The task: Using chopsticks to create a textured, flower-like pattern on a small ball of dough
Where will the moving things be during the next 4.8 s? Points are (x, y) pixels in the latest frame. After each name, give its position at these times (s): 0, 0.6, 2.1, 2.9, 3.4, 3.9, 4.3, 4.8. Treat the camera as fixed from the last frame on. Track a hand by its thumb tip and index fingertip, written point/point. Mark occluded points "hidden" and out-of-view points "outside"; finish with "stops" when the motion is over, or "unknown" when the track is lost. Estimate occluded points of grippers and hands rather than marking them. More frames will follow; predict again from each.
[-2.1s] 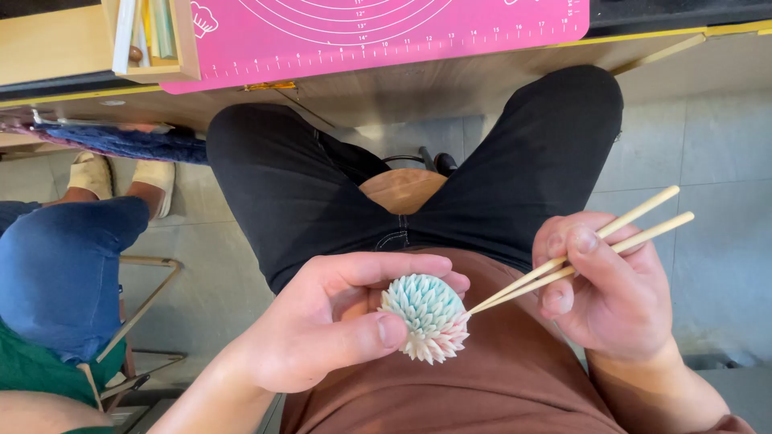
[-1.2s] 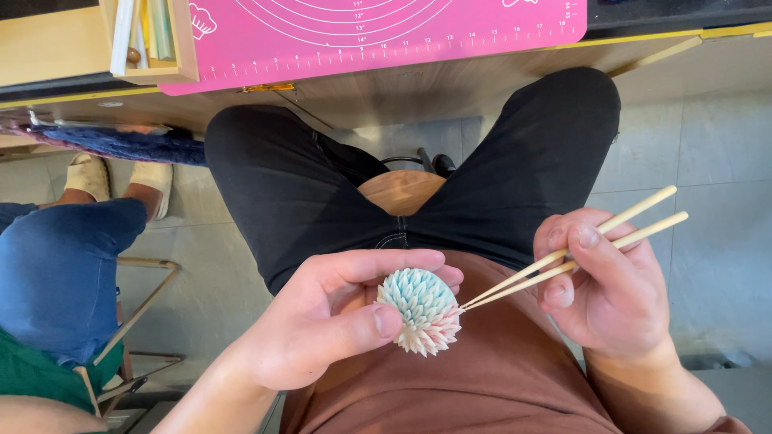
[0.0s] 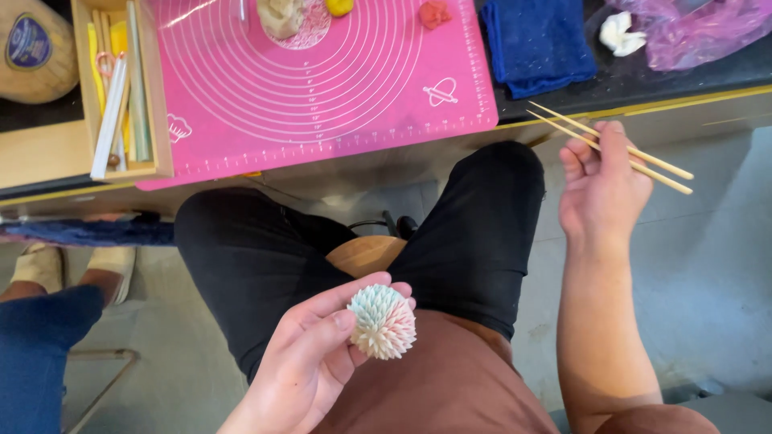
blue and pink dough flower: (382, 322) (393, 356) (385, 356) (384, 363) (382, 361) (378, 356) stops
pair of wooden chopsticks: (610, 147) (529, 295) (507, 300) (511, 307) (505, 305) (505, 302) (503, 300) (499, 300)
left hand: (353, 313)/(389, 279) (359, 351)/(405, 305) (354, 354)/(397, 304) (354, 358)/(398, 309) (354, 356)/(397, 308) (351, 354)/(391, 306) stops
right hand: (611, 123)/(600, 128) (550, 274)/(525, 280) (518, 284)/(500, 289) (525, 290)/(506, 294) (514, 290)/(496, 293) (518, 284)/(499, 287) (516, 282)/(495, 286) (509, 283)/(492, 287)

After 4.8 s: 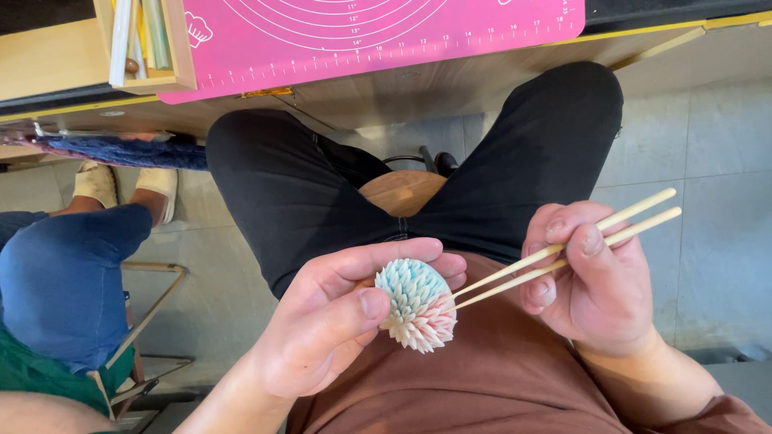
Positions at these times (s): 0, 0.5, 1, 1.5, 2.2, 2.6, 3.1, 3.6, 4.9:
blue and pink dough flower: (416, 305) (418, 307) (416, 306) (414, 302) (411, 296) (411, 299) (413, 303) (411, 300) (408, 287)
left hand: (386, 300)/(434, 247) (386, 301)/(436, 251) (386, 302)/(434, 247) (386, 299)/(429, 245) (383, 295)/(426, 242) (385, 298)/(428, 242) (385, 297)/(431, 246) (384, 296)/(426, 243) (375, 277)/(425, 232)
right hand: (582, 234)/(558, 238) (579, 237)/(556, 237) (608, 236)/(577, 240) (580, 233)/(555, 241) (564, 231)/(541, 237) (566, 234)/(543, 244) (565, 238)/(542, 247) (568, 234)/(548, 246) (588, 244)/(566, 245)

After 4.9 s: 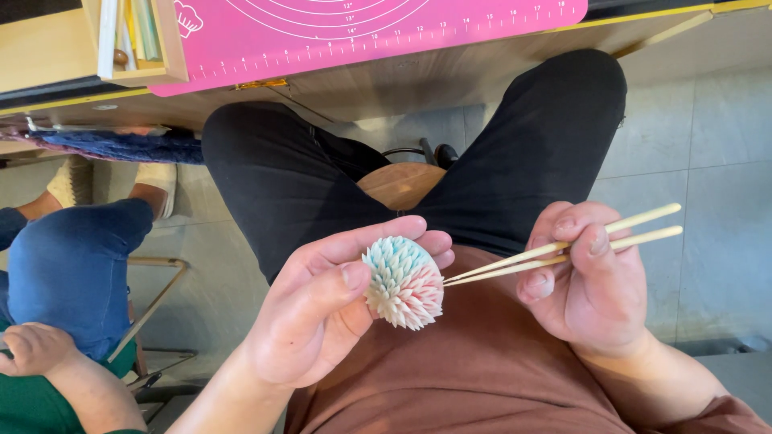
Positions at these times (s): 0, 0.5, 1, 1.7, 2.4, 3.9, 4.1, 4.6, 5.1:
pair of wooden chopsticks: (563, 251) (558, 252) (556, 252) (558, 255) (548, 250) (538, 250) (540, 250) (545, 247) (547, 243)
right hand: (588, 237)/(566, 238) (580, 237)/(557, 236) (577, 240)/(555, 236) (577, 241)/(556, 241) (569, 224)/(544, 233) (545, 227)/(526, 239) (546, 226)/(530, 236) (552, 222)/(529, 236) (557, 217)/(534, 230)

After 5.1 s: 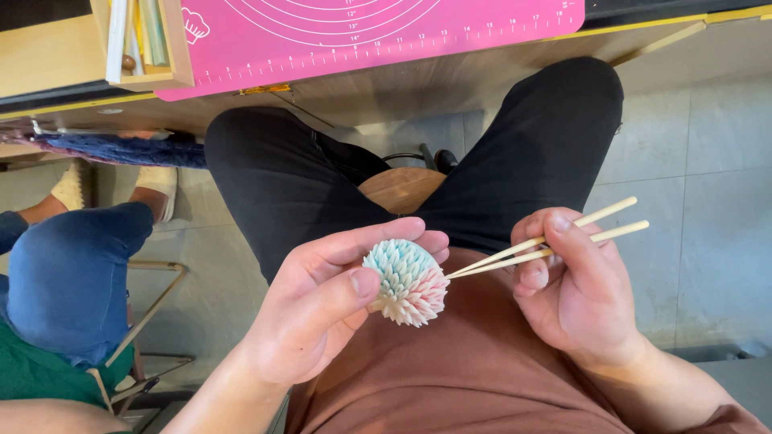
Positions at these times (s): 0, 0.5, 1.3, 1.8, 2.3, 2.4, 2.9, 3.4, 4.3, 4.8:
blue and pink dough flower: (407, 282) (391, 250) (408, 248) (416, 243) (450, 261) (458, 268) (471, 272) (459, 273) (450, 275) (437, 247)
pair of wooden chopsticks: (545, 246) (721, 59) outside outside (672, 242) (669, 258) (625, 264) (616, 264) (611, 267) (648, 276)
left hand: (378, 277)/(419, 226) (361, 242)/(392, 203) (374, 239)/(412, 202) (379, 233)/(421, 198) (407, 242)/(460, 205) (417, 247)/(473, 211) (429, 253)/(486, 213) (422, 257)/(473, 212) (412, 258)/(470, 216) (399, 237)/(444, 189)
right hand: (555, 220)/(533, 233) (733, 27)/(718, 32) outside outside/(747, 0) (714, 231)/(677, 227) (716, 243)/(679, 246) (665, 251)/(628, 247) (645, 251)/(611, 249) (634, 261)/(606, 255) (598, 260)/(580, 268)

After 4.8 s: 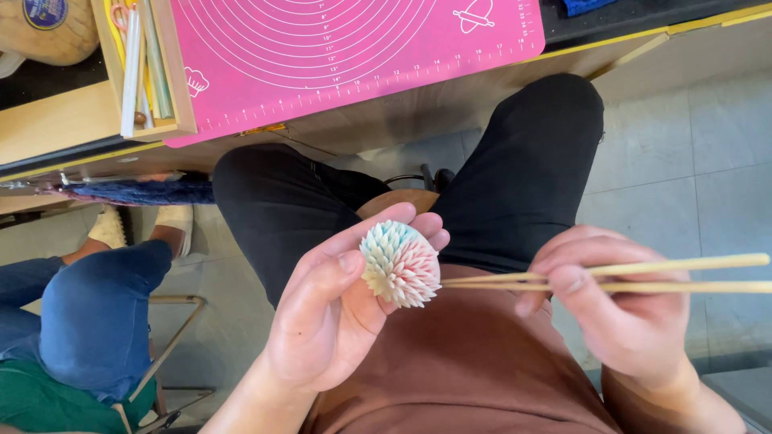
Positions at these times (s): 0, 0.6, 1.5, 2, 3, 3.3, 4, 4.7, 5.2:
blue and pink dough flower: (401, 264) (404, 276) (407, 279) (404, 277) (412, 287) (412, 288) (412, 291) (401, 277) (394, 270)
pair of wooden chopsticks: (600, 278) (628, 285) (585, 271) (575, 269) (568, 265) (574, 269) (579, 272) (586, 263) (570, 265)
left hand: (362, 258)/(407, 211) (362, 271)/(416, 220) (364, 277)/(418, 221) (367, 277)/(413, 221) (372, 284)/(426, 228) (373, 285)/(427, 229) (375, 286)/(426, 233) (358, 276)/(409, 224) (351, 264)/(405, 217)
right hand: (553, 267)/(541, 275) (659, 264)/(624, 272) (599, 250)/(575, 257) (588, 245)/(563, 252) (581, 240)/(552, 247) (582, 244)/(557, 252) (582, 249)/(561, 261) (595, 237)/(572, 249) (594, 245)/(569, 250)

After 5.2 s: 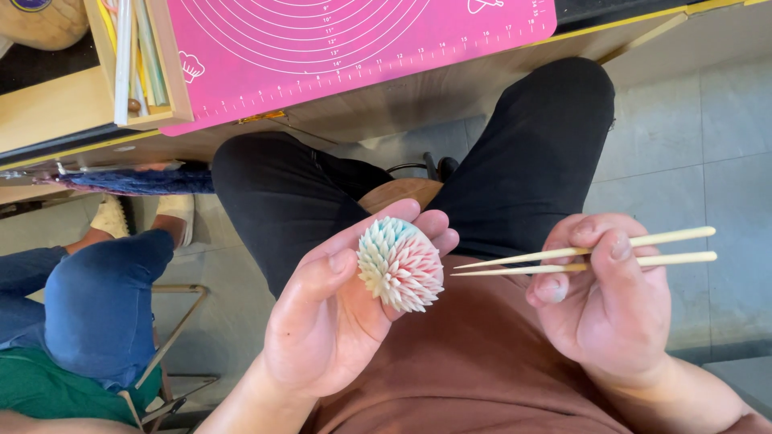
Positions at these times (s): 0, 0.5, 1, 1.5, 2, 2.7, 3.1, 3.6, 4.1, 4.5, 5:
pair of wooden chopsticks: (584, 259) (571, 262) (566, 262) (562, 262) (574, 260) (552, 255) (547, 253) (541, 252) (541, 253) (545, 257) (550, 255)
right hand: (610, 238)/(583, 243) (599, 245)/(573, 244) (591, 246)/(564, 244) (584, 247)/(559, 246) (606, 241)/(578, 245) (577, 231)/(551, 235) (569, 232)/(544, 233) (561, 228)/(537, 233) (556, 229)/(533, 233) (554, 230)/(529, 241) (558, 226)/(531, 243)

